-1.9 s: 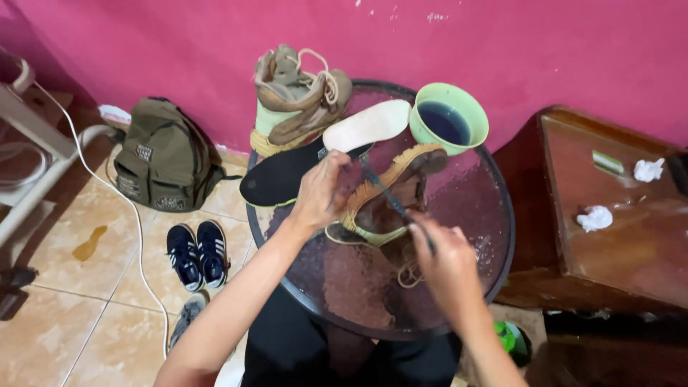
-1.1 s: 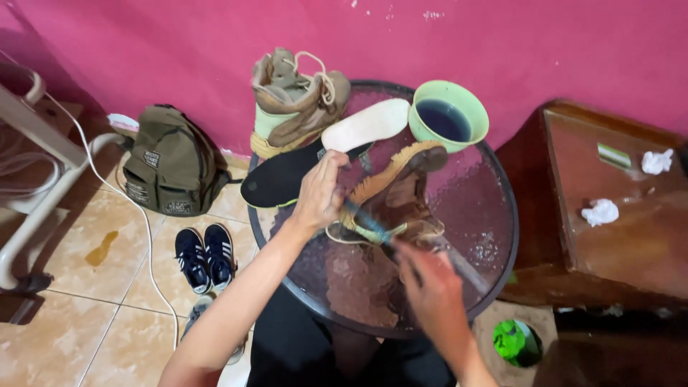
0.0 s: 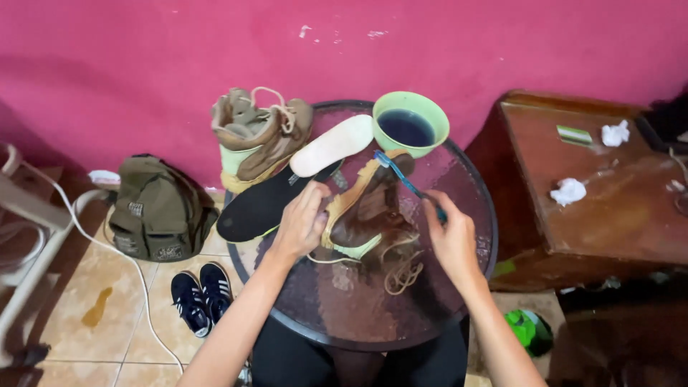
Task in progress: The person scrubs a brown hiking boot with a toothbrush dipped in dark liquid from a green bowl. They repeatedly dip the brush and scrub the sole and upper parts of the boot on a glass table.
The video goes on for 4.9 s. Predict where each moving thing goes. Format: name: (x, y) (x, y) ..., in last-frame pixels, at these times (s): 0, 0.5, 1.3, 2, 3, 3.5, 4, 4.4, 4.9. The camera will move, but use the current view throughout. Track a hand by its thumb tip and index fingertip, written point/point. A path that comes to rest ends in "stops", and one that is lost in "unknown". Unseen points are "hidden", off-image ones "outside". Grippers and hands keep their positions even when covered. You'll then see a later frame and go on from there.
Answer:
unlaced brown hiking boot: (368, 210) (372, 203) (373, 204) (381, 209) stops
blue toothbrush: (410, 185) (378, 236) (399, 262) (430, 258) (423, 249) (409, 231) (402, 238) (421, 215) (427, 218)
left hand: (326, 212)/(331, 197) (327, 207)/(333, 197) (330, 206)/(333, 199) (351, 242)/(347, 209) (374, 259)/(367, 219) (368, 258)/(359, 218) (361, 250)/(353, 215) (360, 238)/(352, 211) (358, 238)/(351, 214)
right hand: (424, 205)/(420, 195) (401, 262)/(393, 246) (417, 293)/(412, 272) (445, 295)/(443, 274) (439, 278)/(433, 263) (430, 257)/(427, 248) (422, 260)/(421, 250) (443, 240)/(442, 229) (446, 238)/(446, 227)

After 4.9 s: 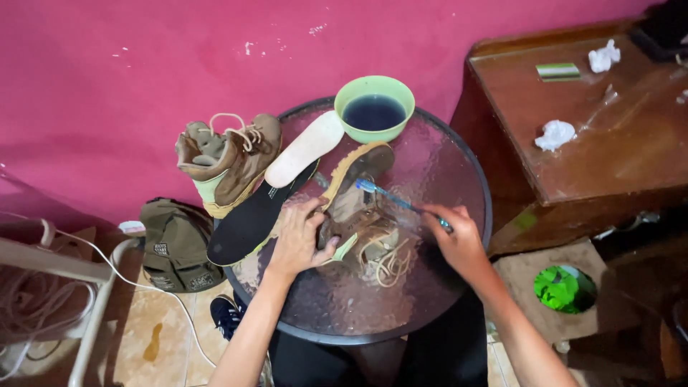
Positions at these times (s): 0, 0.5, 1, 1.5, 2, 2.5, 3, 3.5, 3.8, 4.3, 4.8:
blue toothbrush: (402, 203) (410, 202) (407, 202) (397, 208) (383, 216) (381, 219) (366, 232) (350, 240) (348, 242) (360, 229) (375, 227)
left hand: (337, 239)/(325, 218) (337, 239)/(325, 219) (335, 239)/(324, 219) (335, 239)/(324, 217) (333, 238)/(322, 216) (334, 235)/(321, 212) (334, 235)/(321, 211) (322, 218)/(317, 211) (326, 218)/(321, 212) (318, 217)/(317, 208) (307, 220)/(313, 210)
right hand: (425, 219)/(422, 209) (430, 210)/(425, 203) (424, 212)/(420, 206) (402, 228)/(395, 220) (405, 235)/(400, 226) (401, 241)/(392, 225) (381, 257)/(376, 239) (356, 275)/(356, 256) (354, 277)/(351, 258) (372, 257)/(369, 245) (390, 245)/(380, 234)

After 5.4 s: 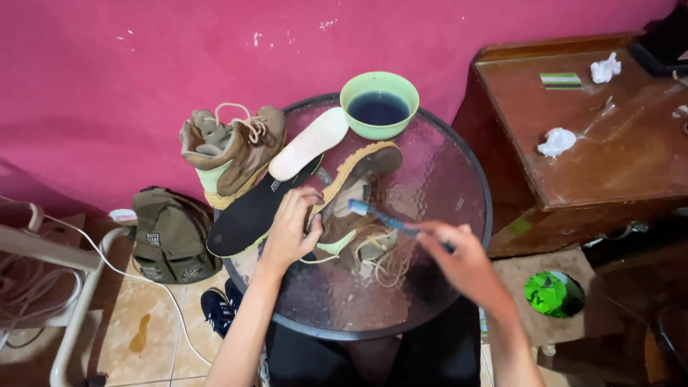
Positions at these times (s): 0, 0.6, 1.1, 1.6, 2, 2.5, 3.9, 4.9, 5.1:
unlaced brown hiking boot: (351, 204) (350, 193) (335, 197) (331, 192) (324, 188) (320, 190) (312, 191) (307, 185) (307, 185)
blue toothbrush: (398, 225) (415, 110) (409, 116) (415, 121) (416, 124) (404, 132) (350, 197) (353, 211) (366, 199)
left hand: (320, 213)/(322, 205) (340, 249)/(341, 213) (270, 181)/(277, 163) (314, 197)/(285, 195) (292, 185)/(269, 185) (278, 188)/(260, 181) (273, 191)/(261, 190) (264, 188)/(255, 188) (264, 188)/(254, 188)
right hand: (415, 235)/(406, 226) (422, 111)/(424, 110) (410, 109)/(412, 111) (423, 121)/(424, 124) (431, 125)/(430, 131) (419, 138)/(419, 142) (371, 213)/(363, 202) (373, 224)/(364, 215) (383, 216)/(379, 205)

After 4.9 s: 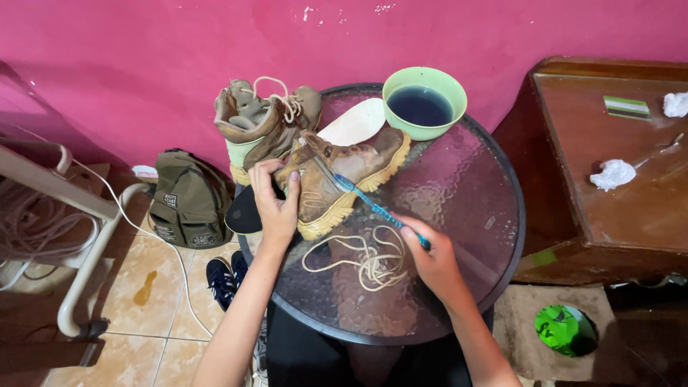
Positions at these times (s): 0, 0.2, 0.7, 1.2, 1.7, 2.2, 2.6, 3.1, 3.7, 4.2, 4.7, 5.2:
blue toothbrush: (381, 211) (396, 200) (398, 195) (388, 195) (374, 186) (339, 206) (354, 193) (348, 197) (328, 215) (350, 175) (360, 204) (397, 181)
left hand: (294, 172)/(285, 170) (293, 171)/(283, 169) (299, 176)/(289, 173) (299, 178)/(290, 172) (309, 184)/(298, 175) (305, 187)/(296, 175) (304, 187)/(296, 177) (304, 185)/(294, 178) (302, 186)/(291, 178) (309, 187)/(298, 177) (301, 186)/(295, 177) (306, 184)/(302, 172)
right hand: (399, 228)/(391, 217) (411, 221)/(409, 209) (410, 221)/(408, 209) (408, 217)/(404, 204) (392, 209)/(384, 195) (365, 236)/(362, 214) (370, 231)/(369, 206) (364, 234)/(363, 211) (340, 253)/(340, 224) (365, 196)/(361, 182) (378, 235)/(368, 211) (393, 243)/(390, 224)

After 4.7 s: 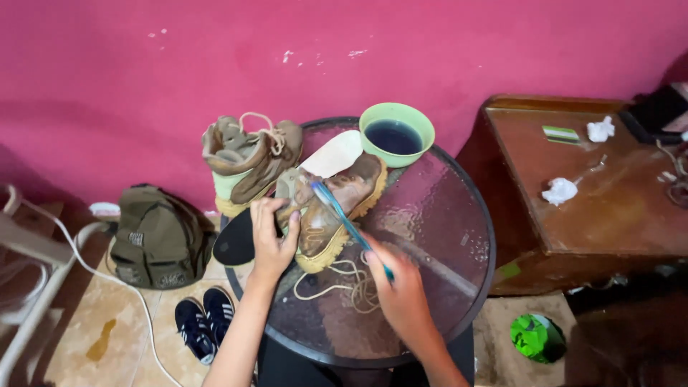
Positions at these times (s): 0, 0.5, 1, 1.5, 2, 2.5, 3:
blue toothbrush: (351, 228) (382, 206) (371, 212) (368, 238) (357, 247) (356, 247) (400, 220)
left hand: (294, 214)/(287, 206) (298, 212)/(294, 201) (300, 213)/(298, 200) (292, 210)/(292, 199) (285, 206)/(285, 198) stops
right hand: (371, 256)/(359, 234) (382, 264)/(378, 245) (399, 230)/(399, 222) (380, 277)/(381, 250) (372, 284)/(369, 257) (374, 285)/(373, 255) (411, 253)/(408, 245)

